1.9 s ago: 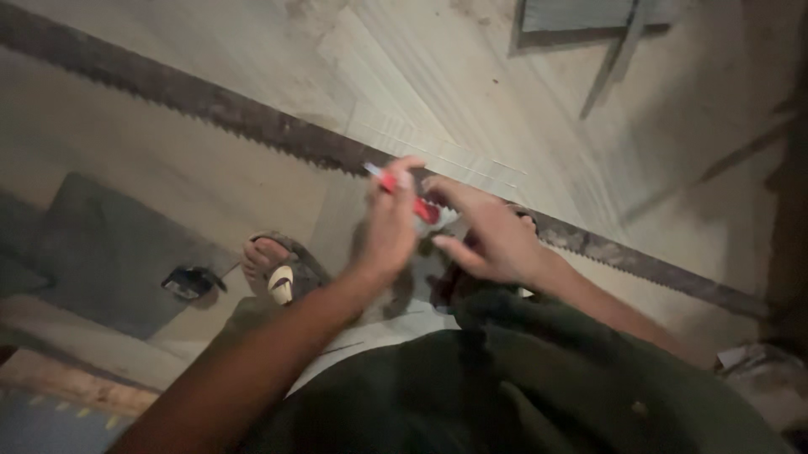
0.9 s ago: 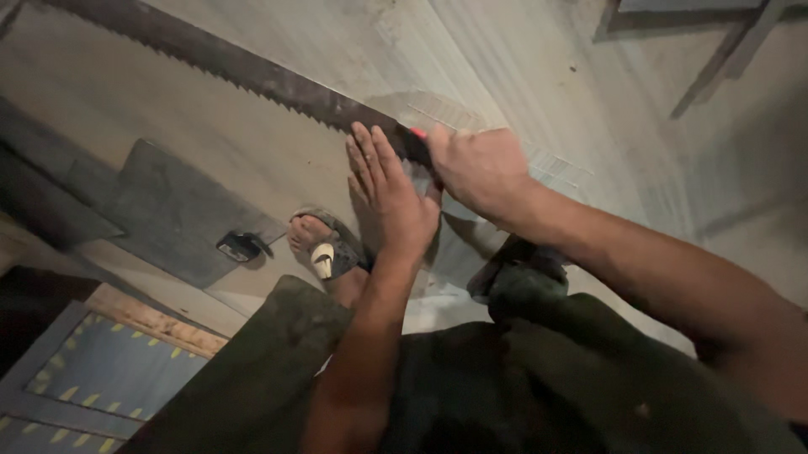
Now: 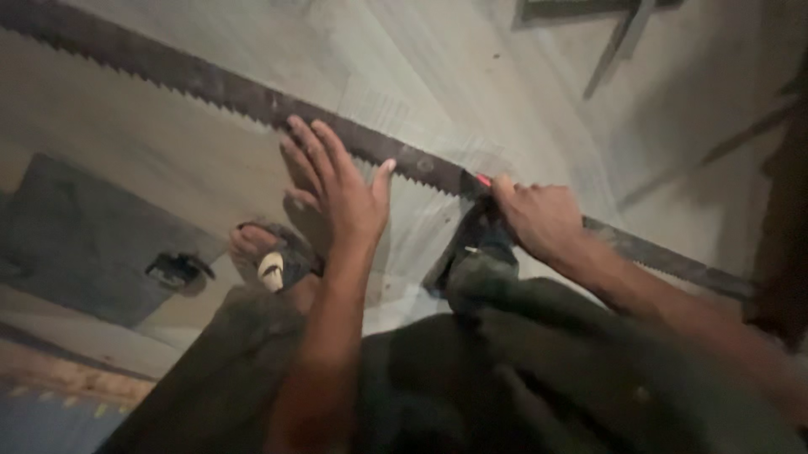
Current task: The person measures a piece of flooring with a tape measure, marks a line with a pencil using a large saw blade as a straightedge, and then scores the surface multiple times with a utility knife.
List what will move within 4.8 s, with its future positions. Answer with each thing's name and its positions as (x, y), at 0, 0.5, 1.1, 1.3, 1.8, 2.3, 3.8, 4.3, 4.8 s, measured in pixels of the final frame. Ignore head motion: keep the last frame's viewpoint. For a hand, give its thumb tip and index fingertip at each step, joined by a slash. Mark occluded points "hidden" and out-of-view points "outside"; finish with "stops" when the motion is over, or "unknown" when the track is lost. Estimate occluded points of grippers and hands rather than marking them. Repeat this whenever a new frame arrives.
red utility knife: (485, 182) (461, 149) (493, 184) (494, 183) (490, 185) (483, 186) (417, 95) hidden hidden
scored light grey flooring piece: (410, 208) (410, 208) (410, 208) (410, 208) (410, 208) (410, 208) (468, 251) hidden hidden
left hand: (392, 165)/(314, 122) (462, 164)/(454, 155) (469, 187)/(468, 181) (469, 184)/(468, 180) (463, 185)/(461, 182) (460, 190)/(457, 186) (384, 114)/(393, 99) unknown
right hand: (511, 206)/(514, 197) (556, 188)/(592, 151) (557, 180)/(586, 153) (557, 181)/(585, 154) (553, 181)/(584, 156) (550, 180)/(590, 154) (556, 239)/(584, 220) stops

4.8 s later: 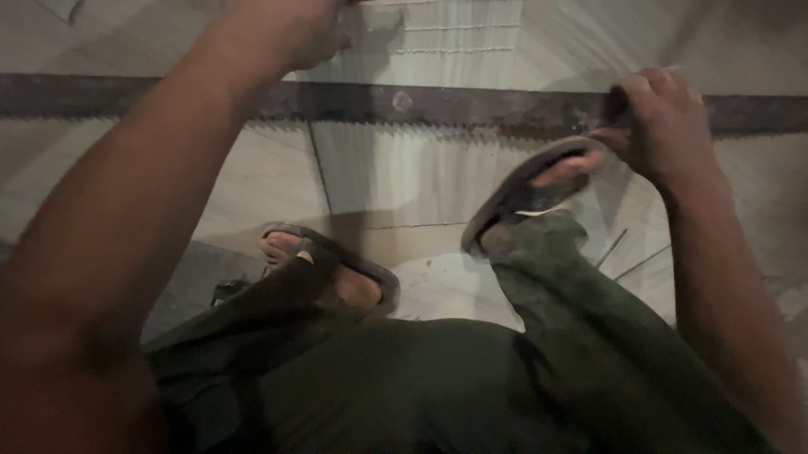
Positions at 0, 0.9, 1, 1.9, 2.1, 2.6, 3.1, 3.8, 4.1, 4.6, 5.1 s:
red utility knife: hidden (372, 25) (370, 22) (362, 4) (367, 7) (354, 8) (304, 11) (305, 16) (293, 27) (306, 120) (304, 120)
scored light grey flooring piece: hidden (393, 114) (394, 112) (402, 118) (403, 119) (401, 118) (395, 125) (404, 129) (402, 134) stops
right hand: (597, 136)/(621, 94) (615, 125)/(615, 78) (619, 123)/(619, 77) (502, 126)/(523, 77) (500, 125)/(523, 75) (501, 124)/(523, 80) (507, 127)/(522, 83) (509, 124)/(522, 73) (514, 128)/(528, 65) (499, 116)/(518, 6) (500, 117)/(519, 15)

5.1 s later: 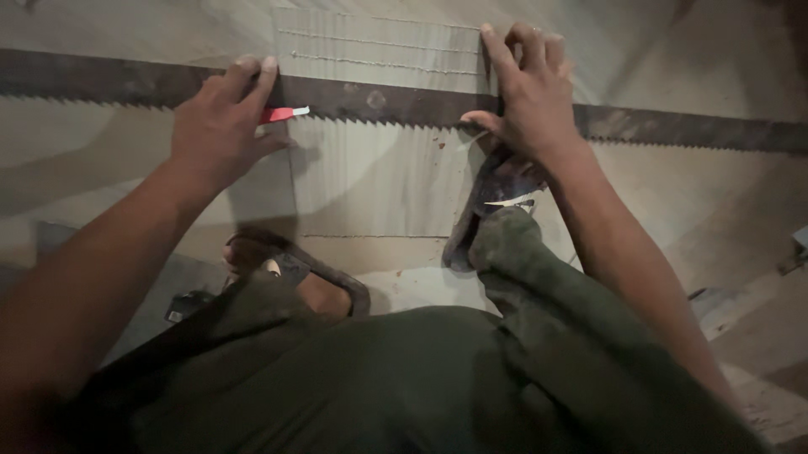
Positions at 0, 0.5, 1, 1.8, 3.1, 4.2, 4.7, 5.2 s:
red utility knife: (279, 115) (279, 118) (282, 127) hidden (324, 78) (480, 94) (483, 75) (438, 100)
left hand: (283, 148)/(271, 62) (287, 148)/(275, 67) (278, 144)/(281, 77) (236, 136)/(278, 71) (367, 133)/(276, 95) (383, 112)/(273, 92) (441, 109)/(405, 87) (429, 112)/(418, 103)
right hand: (469, 123)/(487, 29) (468, 124)/(489, 34) (503, 114)/(522, 44) (578, 179)/(579, 117) (343, 104)/(287, 65) (508, 124)/(450, 87) (488, 115)/(469, 67) (505, 149)/(500, 102)

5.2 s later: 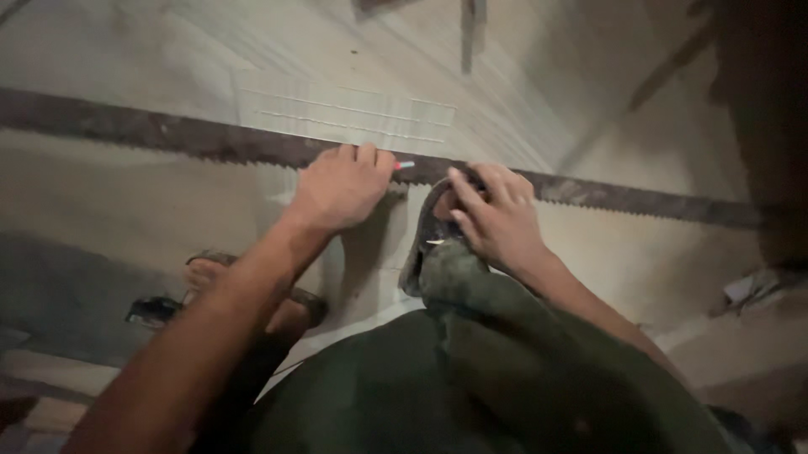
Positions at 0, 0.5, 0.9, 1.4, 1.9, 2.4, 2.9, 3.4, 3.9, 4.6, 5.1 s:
red utility knife: (396, 165) (367, 167) (377, 166) (384, 172) (354, 150) (288, 91) (293, 75) (297, 69) (303, 69) (370, 180) (452, 313)
long rusty saw blade: (347, 156) (347, 156) (347, 156) (347, 156) (347, 156) (347, 156) (347, 156) (347, 156) (347, 156) (347, 156) (371, 303)
scored light grey flooring piece: (360, 136) (360, 136) (360, 136) (360, 136) (360, 136) (347, 181) stops
left hand: (386, 176)/(376, 165) (398, 170)/(395, 160) (405, 170)/(401, 160) (416, 175)/(406, 166) (331, 157)/(323, 150) (287, 128)/(273, 88) (278, 114)/(267, 80) (280, 109)/(273, 81) (289, 105)/(278, 78) (371, 181)/(383, 153) (332, 317)/(322, 286)
right hand: (455, 217)/(454, 176) (419, 223)/(431, 167) (422, 215)/(431, 172) (427, 210)/(432, 174) (427, 212)/(428, 168) (428, 222)/(430, 175) (427, 225)/(430, 177) (430, 220)/(444, 167) (430, 221)/(444, 167) (400, 238)/(386, 181) (434, 275)/(440, 272)

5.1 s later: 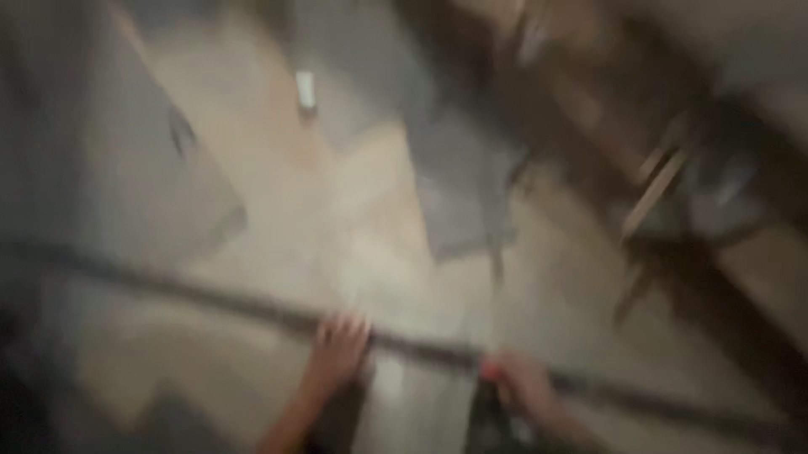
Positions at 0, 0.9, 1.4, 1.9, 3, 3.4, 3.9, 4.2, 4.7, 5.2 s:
red utility knife: (490, 370) (474, 325) (515, 227) (517, 224) (517, 223) (518, 221) (514, 225) (517, 224) (521, 222) (519, 216)
long rusty saw blade: (410, 347) (406, 311) (421, 206) (420, 204) (420, 208) (420, 208) stops
left hand: (372, 354)/(369, 321) (351, 283)/(355, 262) (359, 207)/(361, 174) (355, 205)/(360, 170) (314, 194)/(297, 152) (321, 174)/(291, 148) (320, 171)/(289, 142) (319, 172)/(290, 147) (355, 204)/(349, 169) (441, 260)/(439, 213)
right hand: (476, 329)/(482, 327) (458, 328)/(479, 311) (484, 250)/(523, 234) (484, 247)/(524, 232) (486, 247)/(526, 233) (487, 247)/(527, 228) (486, 248)/(526, 235) (486, 248)/(526, 233) (488, 244)/(527, 230) (507, 228)/(515, 220)

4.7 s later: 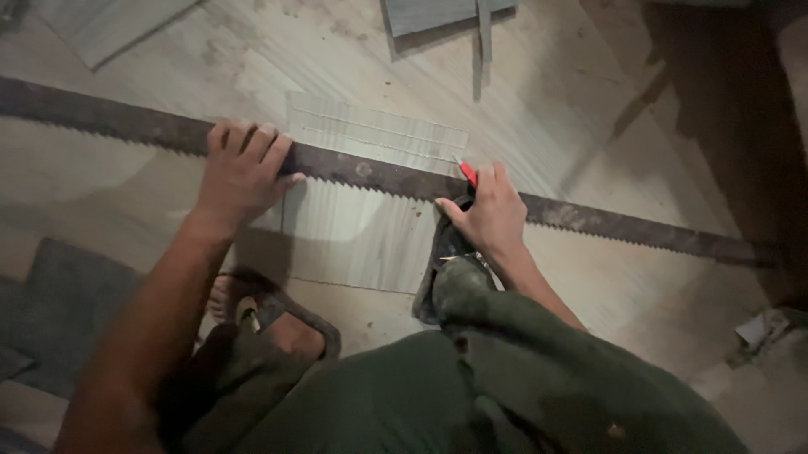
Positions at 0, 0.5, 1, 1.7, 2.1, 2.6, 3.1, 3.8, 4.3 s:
red utility knife: (468, 173) (464, 165) (327, 146) (462, 185) (485, 189) (437, 169) (413, 197) (421, 213) (447, 185)
left hand: (295, 180)/(282, 141) (395, 226)/(383, 175) (404, 197)/(328, 156) (414, 187)/(326, 157) (413, 188)/(325, 156) (449, 171)/(435, 169) (398, 213)/(393, 212) (420, 223)/(410, 222) (426, 192)/(423, 189)
right hand: (440, 202)/(476, 181) (453, 180)/(461, 170) (353, 160)/(362, 152) (487, 204)/(494, 192) (504, 198)/(512, 195) (458, 203)/(446, 160) (494, 218)/(499, 215) (512, 195)/(528, 207) (507, 191)/(526, 204)

